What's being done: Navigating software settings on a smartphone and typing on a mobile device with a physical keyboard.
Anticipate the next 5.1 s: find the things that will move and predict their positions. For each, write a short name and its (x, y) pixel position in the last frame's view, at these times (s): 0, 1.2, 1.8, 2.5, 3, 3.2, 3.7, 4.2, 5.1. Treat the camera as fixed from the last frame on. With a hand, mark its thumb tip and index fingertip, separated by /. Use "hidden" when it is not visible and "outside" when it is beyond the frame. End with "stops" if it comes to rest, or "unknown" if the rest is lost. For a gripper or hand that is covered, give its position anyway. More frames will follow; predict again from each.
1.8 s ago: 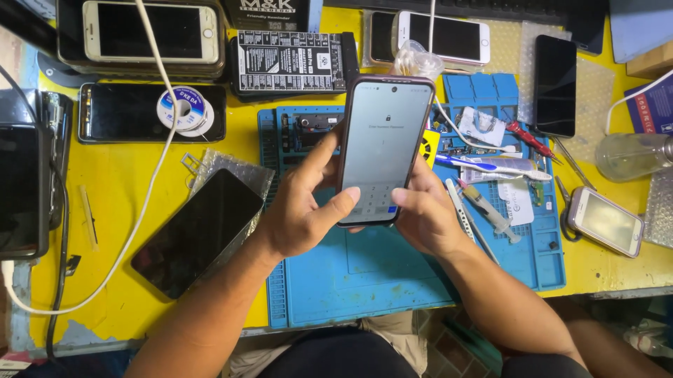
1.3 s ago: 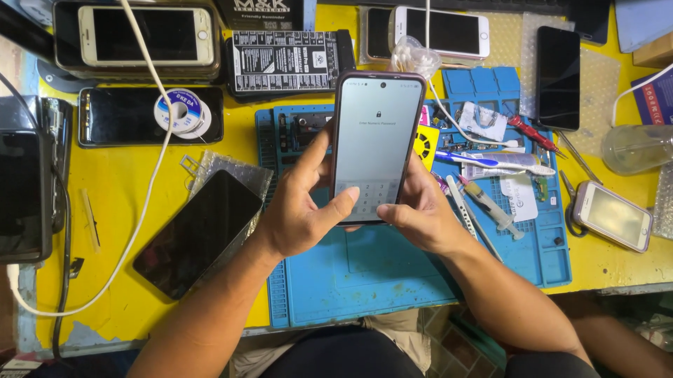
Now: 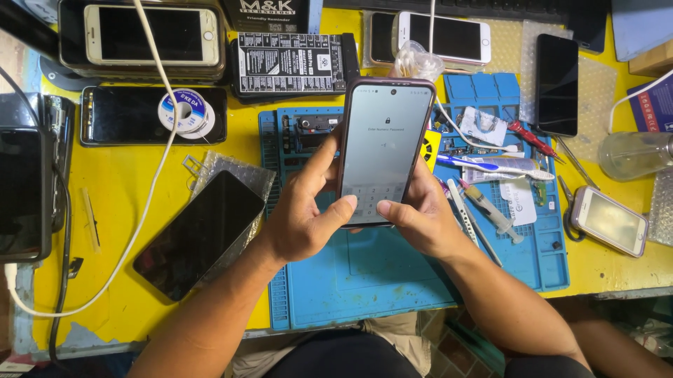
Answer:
right hand: (372, 211)/(373, 152) (394, 212)/(374, 144) (393, 201)/(374, 145) (376, 199)/(377, 152) (376, 209)/(376, 152) (366, 219)/(371, 148) (380, 231)/(371, 144) (384, 234)/(367, 145) (381, 226)/(365, 168)

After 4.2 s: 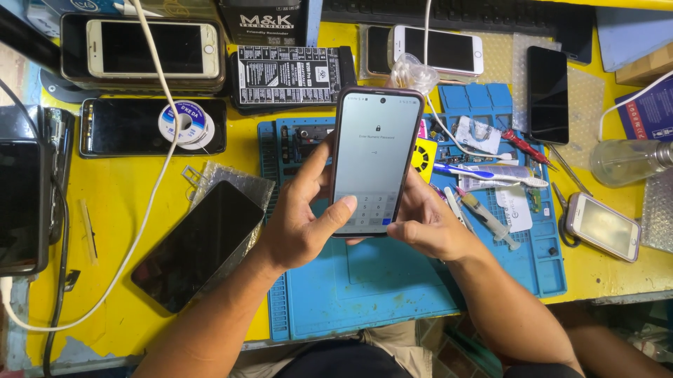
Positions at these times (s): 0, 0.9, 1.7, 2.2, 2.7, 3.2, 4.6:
smartphone in maroon case: (375, 163) (377, 164) (362, 178) (363, 179) (362, 179) (361, 181) (349, 190)
left hand: (351, 204)/(342, 135) (355, 200)/(359, 141) (317, 163)/(335, 173) (317, 163)/(334, 177) (318, 164)/(334, 177) (314, 163)/(333, 173) (303, 154)/(325, 142)
right hand: (382, 243)/(364, 155) (379, 235)/(363, 178) (363, 245)/(346, 195) (363, 243)/(346, 196) (362, 242)/(347, 196) (362, 241)/(348, 196) (356, 241)/(341, 200)

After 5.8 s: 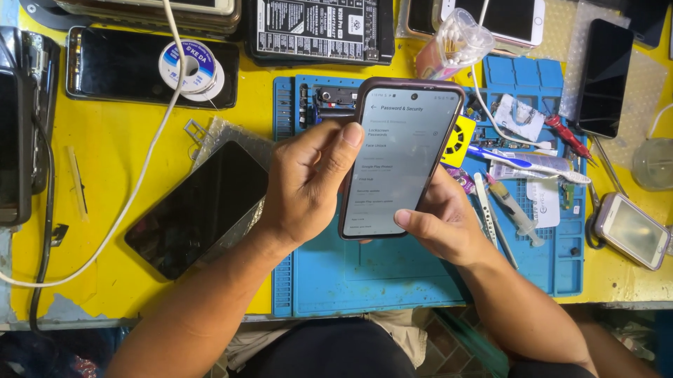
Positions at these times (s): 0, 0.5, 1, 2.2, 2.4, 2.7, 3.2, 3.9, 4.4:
right hand: (405, 221)/(390, 179) (408, 211)/(390, 177) (407, 202)/(387, 175) (413, 189)/(384, 167) (413, 189)/(384, 167) (412, 189)/(383, 166) (412, 191)/(384, 166) (396, 203)/(379, 170) (391, 213)/(380, 177)

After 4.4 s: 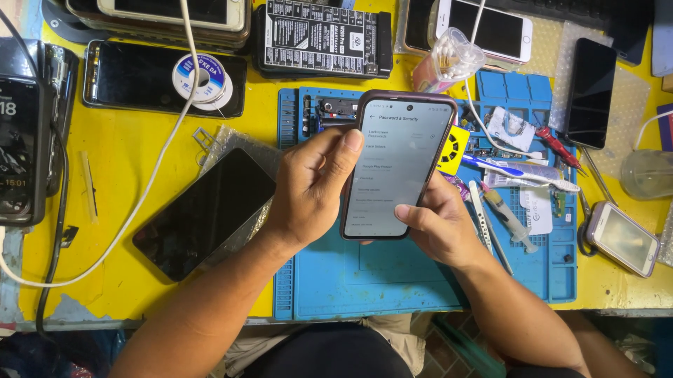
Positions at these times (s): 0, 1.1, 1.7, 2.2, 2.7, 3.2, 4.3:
right hand: (390, 216)/(379, 182) (405, 203)/(387, 173) (411, 198)/(387, 173) (413, 193)/(384, 172) (394, 210)/(381, 175) (389, 222)/(378, 177) (372, 246)/(370, 172)

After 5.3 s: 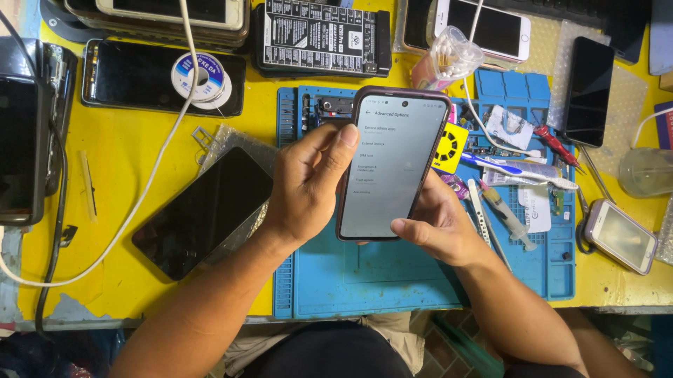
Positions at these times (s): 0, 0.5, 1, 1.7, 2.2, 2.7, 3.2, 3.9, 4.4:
smartphone in maroon case: (389, 164) (416, 166) (399, 156) stops
black smartphone with white charging cable: (19, 151) (19, 151) (3, 137) outside outside (5, 145) (20, 141) (5, 170) (5, 170)
left hand: (347, 135)/(365, 153) (362, 142)/(368, 142) (65, 133)/outside (58, 151)/outside (73, 147)/outside (71, 147)/outside (75, 141)/outside outside outside
right hand: (383, 234)/(377, 179) (450, 174)/(401, 140) (438, 170)/(381, 125) (433, 170)/(392, 118) (434, 169)/(396, 117) (433, 167)/(399, 117) (433, 168)/(395, 117) (431, 168)/(398, 114) (435, 166)/(401, 114)

